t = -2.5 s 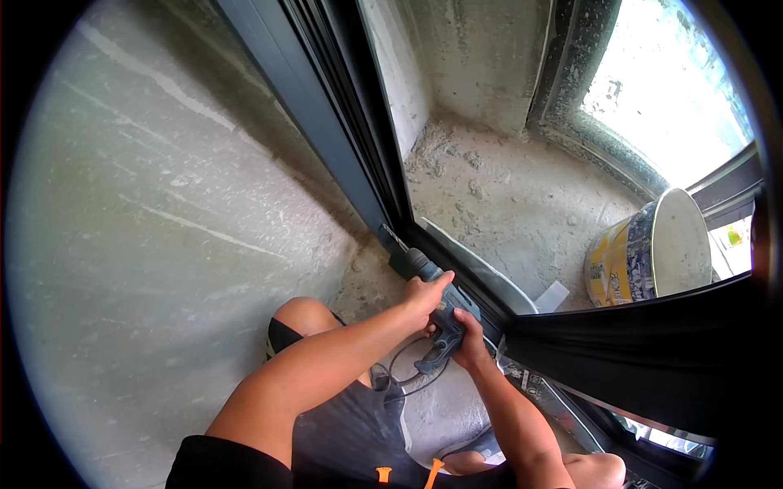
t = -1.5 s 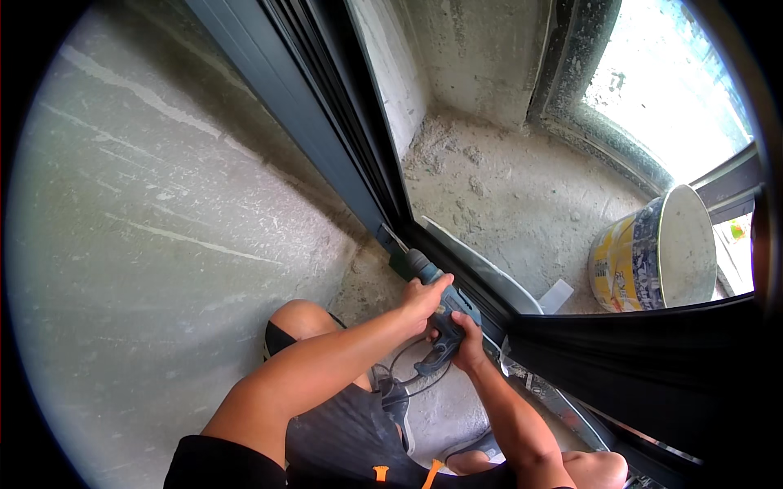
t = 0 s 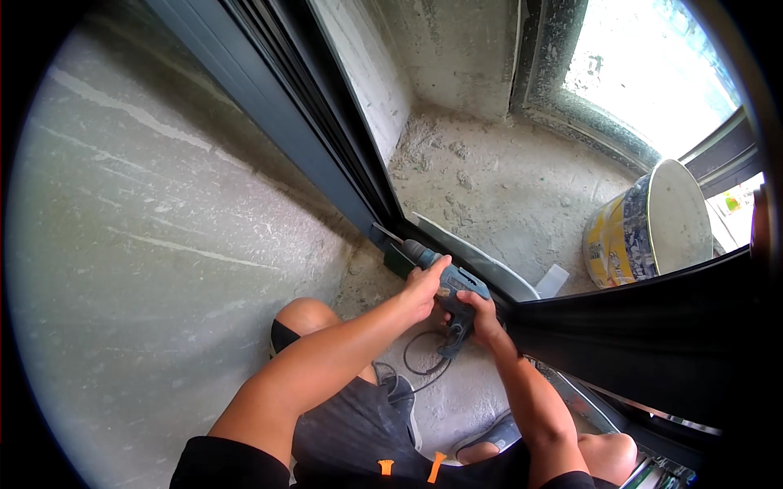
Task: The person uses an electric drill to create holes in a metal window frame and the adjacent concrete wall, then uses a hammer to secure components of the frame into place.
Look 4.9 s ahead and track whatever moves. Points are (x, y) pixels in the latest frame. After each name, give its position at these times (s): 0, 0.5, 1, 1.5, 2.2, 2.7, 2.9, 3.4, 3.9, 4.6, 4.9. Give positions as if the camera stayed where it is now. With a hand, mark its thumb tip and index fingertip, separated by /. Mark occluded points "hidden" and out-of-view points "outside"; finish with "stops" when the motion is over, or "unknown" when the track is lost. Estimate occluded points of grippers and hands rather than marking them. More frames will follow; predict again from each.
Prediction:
blue-grey corded electric drill: (454, 285) (453, 285) (453, 285) (452, 283) (450, 294) (473, 328) (464, 358) (471, 351) (476, 341) (475, 338) (474, 349)
left hand: (445, 256)/(446, 264) (444, 255)/(447, 265) (444, 254)/(447, 265) (443, 255)/(443, 267) (448, 265)/(439, 276) (467, 294)/(462, 300) (466, 322)/(460, 323) (476, 311)/(482, 308) (444, 287)/(456, 285) (432, 292)/(448, 283) (436, 304)/(448, 299)
right hand: (462, 294)/(449, 292) (460, 293)/(448, 290) (460, 293)/(448, 288) (458, 292)/(446, 289) (456, 306)/(449, 296) (476, 375)/(475, 331) (465, 403)/(474, 336) (478, 382)/(467, 358) (485, 391)/(460, 353) (491, 395)/(464, 359) (483, 404)/(464, 366)

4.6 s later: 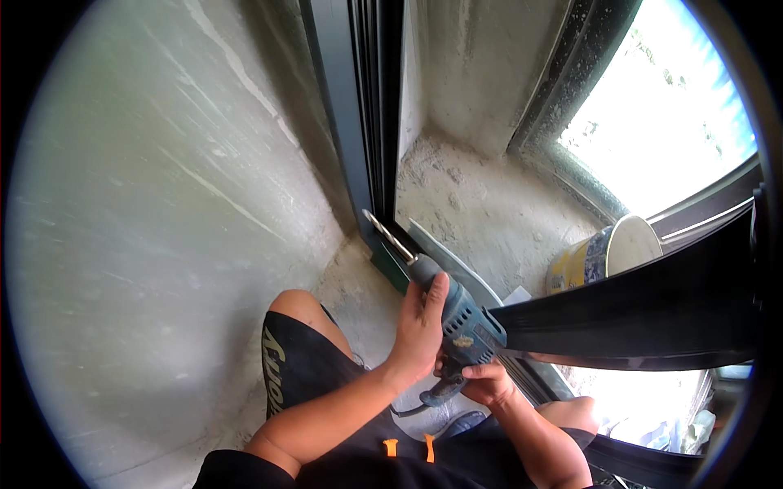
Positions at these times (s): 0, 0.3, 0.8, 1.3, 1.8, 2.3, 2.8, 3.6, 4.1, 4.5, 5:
blue-grey corded electric drill: (460, 323) (459, 331) (461, 328) (461, 328) (456, 337) (455, 336) (465, 312) hidden hidden hidden (457, 306)
left hand: (436, 277)/(445, 275) (439, 286)/(444, 287) (441, 289)/(445, 290) (443, 280)/(446, 281) (441, 284)/(443, 290) (456, 280)/(456, 289) (470, 287)/(479, 273) (469, 310)/(493, 278) (476, 320)/(501, 298) (493, 288)/(496, 286) (482, 264)/(483, 273)
right hand: (467, 374)/(445, 343) (460, 382)/(445, 349) (461, 382)/(447, 347) (447, 379)/(441, 351) (446, 379)/(445, 357) (443, 381)/(450, 355) (614, 475)/(634, 455) unknown

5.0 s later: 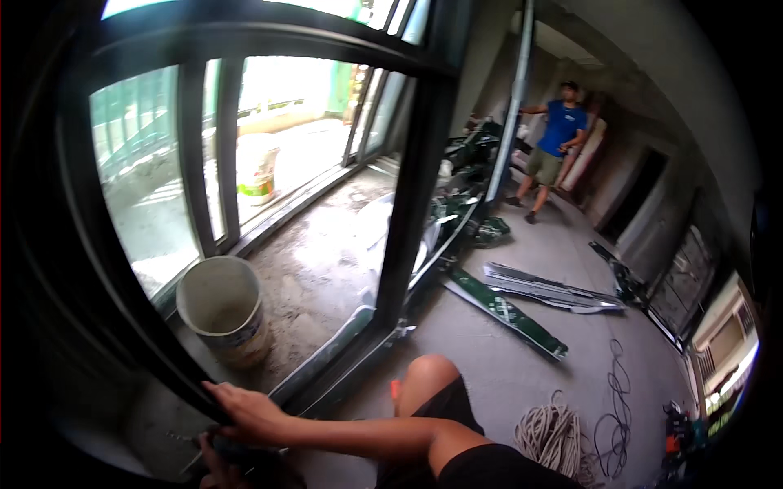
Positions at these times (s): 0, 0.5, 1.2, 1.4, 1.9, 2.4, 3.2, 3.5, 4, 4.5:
blue-grey corded electric drill: (239, 455) (250, 452) (255, 450) (263, 442) (279, 416) (239, 444) (229, 467) stops
left hand: (204, 430)/(213, 429) (203, 451)/(207, 438) (179, 474)/(173, 451) (175, 465)/(174, 451) (178, 459)/(184, 454) (180, 486)/(186, 473) (207, 461)/(220, 468) (206, 462)/(219, 469) (201, 470)/(213, 488) (110, 471)/(118, 488)
right hand: (218, 425)/(206, 377) (288, 474)/(272, 463) (326, 439)/(301, 452) (329, 433)/(309, 444) (347, 418)/(326, 410) (278, 456)/(258, 450) (250, 477)/(247, 479) stops

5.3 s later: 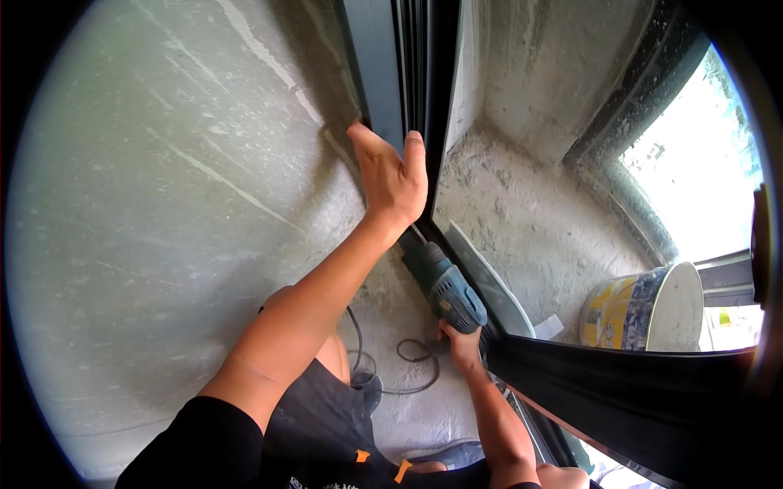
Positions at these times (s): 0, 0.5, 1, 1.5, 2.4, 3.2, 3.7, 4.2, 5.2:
blue-grey corded electric drill: (453, 292) (448, 294) (450, 293) (450, 292) (451, 291) (464, 362) (429, 456) (423, 472) (434, 451)
left hand: (416, 133)/(382, 129) (414, 136)/(384, 133) (411, 128)/(385, 131) (410, 125)/(382, 128) (442, 233)/(444, 245) (493, 295)/(488, 313) (451, 488)/(442, 449) outside/(435, 474) (479, 485)/(441, 459)
right hand: (442, 322)/(445, 317) (438, 322)/(440, 324) (437, 321)/(441, 320) (439, 318)/(442, 318) (441, 329)/(440, 325) (468, 410)/(467, 363) (415, 470)/(411, 444) (417, 467)/(417, 446) (423, 449)/(424, 435)

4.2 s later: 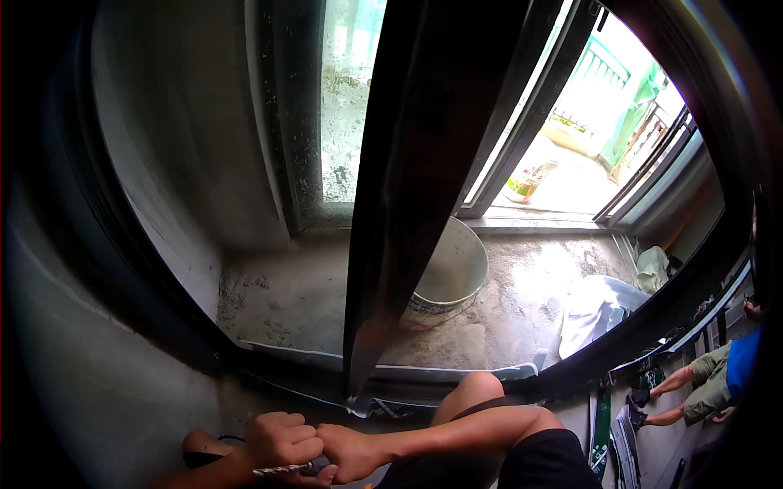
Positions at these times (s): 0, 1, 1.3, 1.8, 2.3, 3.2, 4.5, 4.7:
blue-grey corded electric drill: (313, 467) (303, 450) (316, 456) (310, 456) (319, 440) (290, 375) (285, 373) (280, 379)
left hand: (338, 469)/(300, 455) (337, 445)/(304, 448) (342, 454)/(307, 446) (336, 451)/(300, 458) (321, 422)/(299, 441) (273, 352)/(268, 366) (271, 354)/(271, 368) (268, 358)/(259, 374)
right hand: (321, 472)/(309, 461) (308, 458)/(304, 452) (320, 470)/(321, 467) (312, 466)/(311, 459) (315, 459)/(310, 451) (295, 399)/(290, 395) (286, 392)/(287, 395) (283, 396)/(285, 399)

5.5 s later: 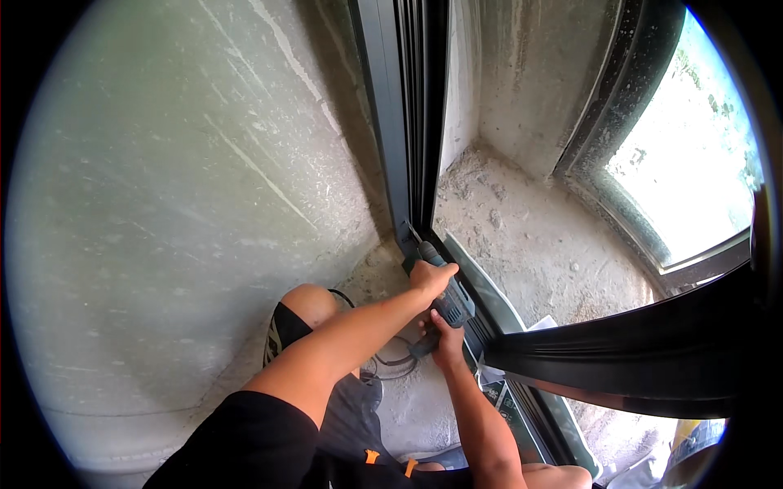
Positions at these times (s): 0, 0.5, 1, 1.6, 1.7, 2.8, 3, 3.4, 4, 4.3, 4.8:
blue-grey corded electric drill: (449, 295) (445, 295) (448, 295) (449, 295) (448, 295) (447, 293) (446, 293) (448, 291) (433, 278) (456, 299) (493, 283)
left hand: (455, 267)/(435, 273) (454, 268)/(435, 274) (454, 267)/(439, 276) (454, 265)/(442, 278) (453, 265)/(441, 278) (450, 262)/(444, 275) (450, 262)/(444, 274) (450, 260)/(446, 271) (436, 249)/(431, 263) (461, 270)/(443, 278) (500, 237)/(486, 236)
right hand: (433, 311)/(432, 309) (428, 313)/(428, 315) (429, 313)/(430, 315) (429, 314)/(430, 313) (429, 314)/(430, 312) (429, 312)/(431, 308) (428, 312)/(431, 309) (431, 311)/(434, 307) (415, 297)/(418, 296) (438, 317)/(440, 314) (481, 319)/(485, 295)

